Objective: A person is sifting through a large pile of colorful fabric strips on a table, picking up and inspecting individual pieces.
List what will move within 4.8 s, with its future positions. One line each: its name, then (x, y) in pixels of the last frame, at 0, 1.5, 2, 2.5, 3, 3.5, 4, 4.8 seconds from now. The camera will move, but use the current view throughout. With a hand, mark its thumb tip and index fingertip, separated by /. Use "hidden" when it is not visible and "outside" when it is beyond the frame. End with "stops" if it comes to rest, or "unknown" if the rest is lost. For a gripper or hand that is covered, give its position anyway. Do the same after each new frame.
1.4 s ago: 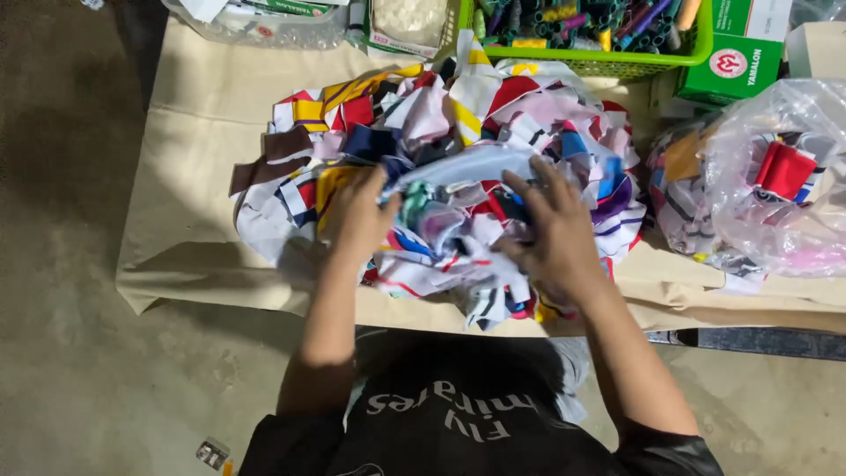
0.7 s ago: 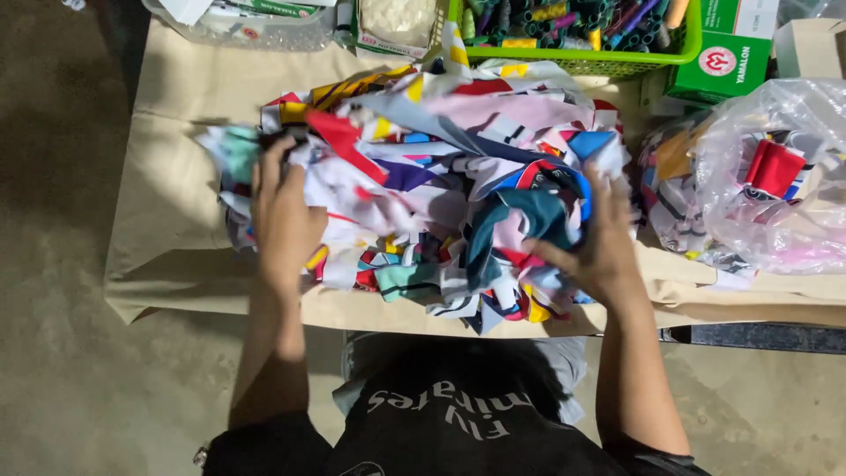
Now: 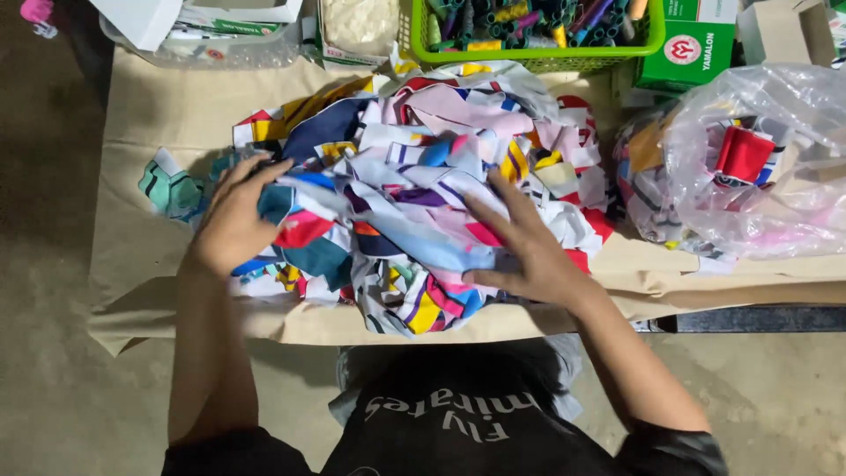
pale pink fabric strip: (463, 112) (494, 203) (452, 221) (439, 246) (484, 218) (462, 198) (471, 223) (414, 196)
left hand: (280, 227)/(291, 163) (532, 261)/(531, 263) (464, 271)/(462, 265) (411, 187)/(427, 175) (336, 122)/(353, 103) (337, 100)/(360, 76) (418, 163)/(424, 159) (300, 140)/(317, 133)
right hand: (464, 277)/(464, 196) (514, 261)/(555, 205) (476, 292)/(482, 259) (480, 276)/(477, 286) (624, 290)/(623, 304) (569, 275)/(560, 275) (565, 250)/(554, 251) (531, 264)/(531, 270)

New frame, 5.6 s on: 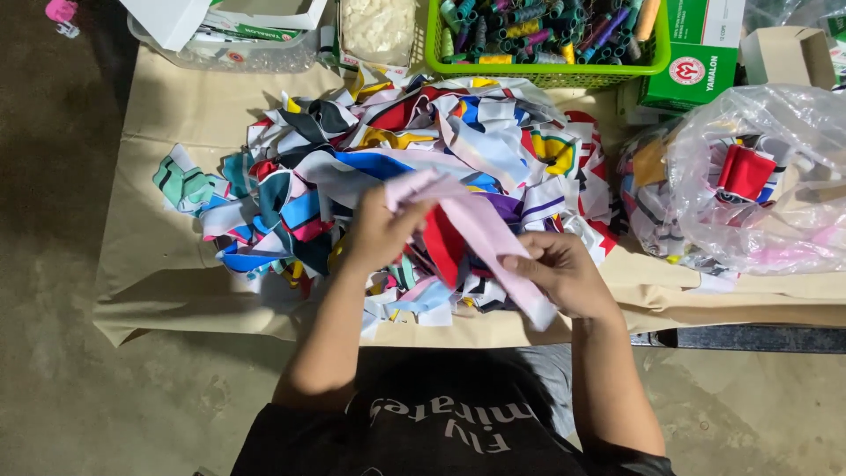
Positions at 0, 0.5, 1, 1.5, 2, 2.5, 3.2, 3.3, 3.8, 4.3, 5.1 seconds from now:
pale pink fabric strip: (476, 225) (442, 168) (417, 138) (439, 155) (423, 132) (421, 133) (421, 134) (421, 135) (419, 137) (454, 158) (479, 156)
red fabric strip with white end: (443, 245) (389, 189) (370, 179) (399, 177) (423, 175) (420, 175) (422, 183) (422, 184) (425, 184) (468, 193) (489, 195)
left hand: (431, 202)/(433, 182) (370, 135)/(374, 122) (381, 103)/(378, 91) (391, 111)/(386, 109) (500, 218)/(495, 160) (485, 194)/(497, 182) (468, 181)/(471, 184) (466, 179)/(473, 180) (471, 188)/(473, 176) (472, 241)/(482, 233) (425, 198)/(425, 160)
right hand: (506, 258)/(498, 255) (521, 218)/(515, 222) (487, 207)/(479, 207) (493, 196)/(489, 193) (493, 184)/(488, 189) (495, 196)/(496, 195) (498, 188)/(499, 183) (498, 187)/(501, 186) (505, 178)/(509, 178) (601, 164)/(598, 169) (575, 161)/(575, 166)

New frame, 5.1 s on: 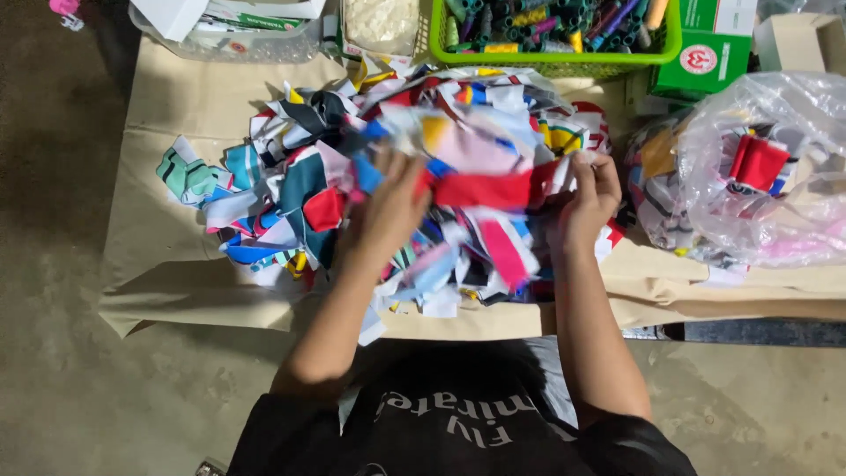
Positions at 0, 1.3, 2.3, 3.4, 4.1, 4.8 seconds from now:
pale pink fabric strip: (482, 149) (486, 178) (436, 205) (571, 203) (482, 189) (438, 152)
red fabric strip with white end: (492, 189) (503, 217) (416, 239) (572, 167) (489, 142) (454, 188)
blue fabric strip with pink edge: hidden hidden (384, 147) (409, 142) (351, 90) hidden
left hand: (427, 192)/(427, 154) (493, 253)/(482, 239) (433, 209)/(352, 134) (361, 170)/(326, 144) (404, 188)/(405, 165) (422, 143)/(377, 107)
right hand: (579, 155)/(580, 160) (528, 164)/(530, 166) (455, 201)/(456, 198) (536, 151)/(539, 157) (528, 163)/(523, 148) (461, 207)/(473, 199)

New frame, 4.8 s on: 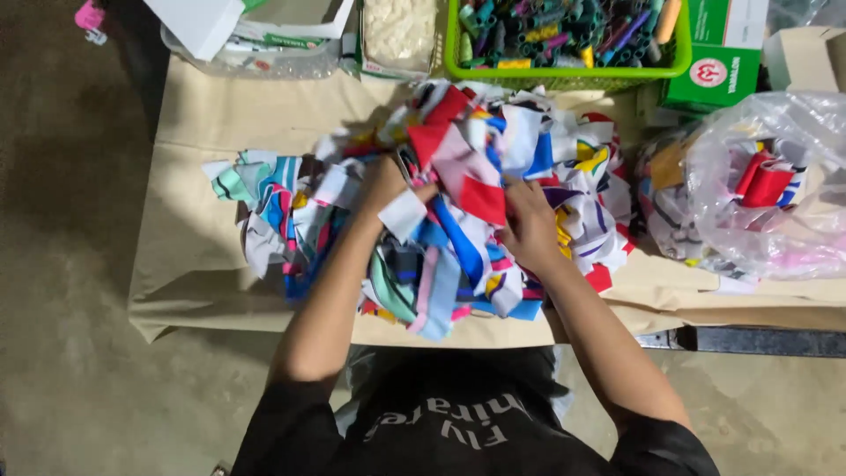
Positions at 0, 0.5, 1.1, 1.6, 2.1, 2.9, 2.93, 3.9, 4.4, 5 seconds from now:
pile of colorful fabric strips: (436, 198) (458, 201) (411, 161) (411, 186) (428, 197) (433, 181) (433, 181) (431, 169) stops
pale pink fabric strip: (463, 161) (537, 180) (564, 112) (655, 137) (599, 82) (560, 143) (568, 156) (590, 147) (583, 141) (580, 163)
red fabric strip with white end: (478, 196) (572, 206) (606, 160) (643, 111) (533, 131) (535, 183) (538, 183) hidden hidden (557, 211)
blue fabric strip with pink edge: hidden hidden (329, 65) (227, 100) (343, 197) stops
left hand: (446, 152)/(403, 119) (479, 217)/(440, 165) (409, 202)/(401, 175) (320, 150)/(257, 112) (471, 230)/(462, 205) (495, 208)/(494, 153) (483, 233)/(498, 168) (504, 224)/(496, 206) (482, 211)/(501, 210) (484, 181)/(497, 127)
right hand: (486, 215)/(497, 206) (561, 191)/(569, 178) (537, 145)/(542, 133) (608, 150)/(640, 106) (565, 101)/(563, 74) (554, 199)/(541, 192) (543, 214)/(533, 208) (556, 192)/(558, 190) (559, 184)/(539, 184) (500, 272)/(493, 272)

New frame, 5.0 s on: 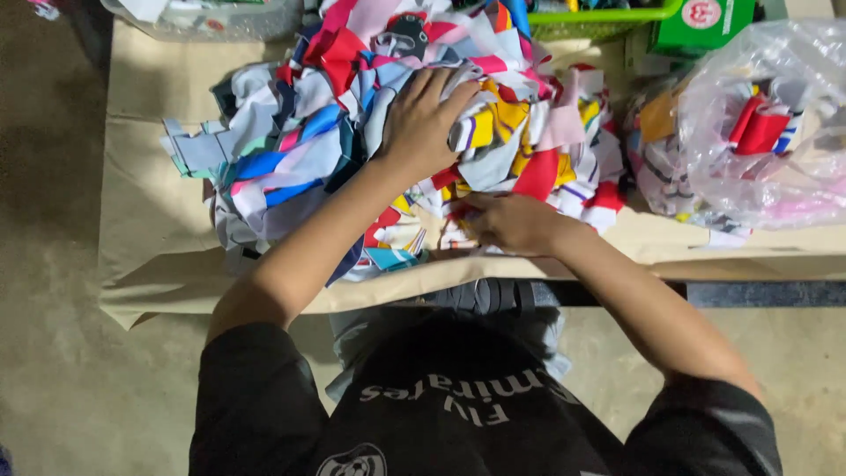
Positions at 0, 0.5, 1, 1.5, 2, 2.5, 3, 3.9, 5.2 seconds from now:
pile of colorful fabric strips: (410, 132) (406, 133) (404, 135) (405, 132) (406, 134) (411, 138) (408, 141) (403, 154) (403, 154)
pale pink fabric strip: (562, 122) (573, 119) (584, 117) (594, 115) hidden hidden hidden (480, 218) (414, 159)
red fabric strip with white end: (539, 175) (572, 157) (607, 138) (570, 164) (556, 129) (531, 203) (558, 199) (525, 130) (454, 138)
left hand: (462, 146)/(472, 85) (446, 142)/(483, 105) (447, 134)/(471, 84) (476, 141)/(477, 78) (471, 137)/(479, 78) (494, 141)/(481, 120) (354, 134)/(351, 115) (462, 208)/(456, 201) (244, 170)/(258, 165)
right hand: (483, 241)/(476, 242) (537, 182)/(541, 175) (544, 157)/(554, 175) (506, 207)/(515, 211) (541, 134)/(548, 143) (445, 233)/(444, 236) (566, 183)/(562, 168) (624, 66)/(623, 68) (636, 120)/(632, 134)

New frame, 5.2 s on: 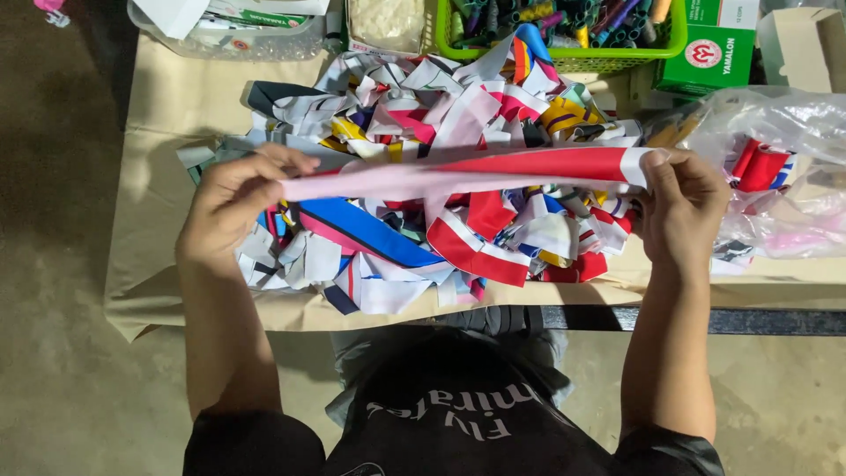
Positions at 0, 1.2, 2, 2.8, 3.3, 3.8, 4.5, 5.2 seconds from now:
red fabric strip with white end: (482, 164) (467, 194) (422, 195) (432, 174) (425, 181) (468, 194) (463, 193) (458, 193)
left hand: (280, 188)/(295, 183) (317, 226)/(322, 194) (258, 198)/(253, 190) (232, 171)/(222, 163) (257, 166)/(248, 161) (449, 174)/(442, 169) (512, 188)/(520, 190) (400, 189)/(401, 187)
right hand: (653, 153)/(648, 166) (651, 180)/(648, 181) (595, 181)/(599, 176) (642, 170)/(649, 161) (583, 172)/(585, 170) (488, 170)/(492, 166) (484, 209)/(491, 151) (524, 207)/(514, 184)

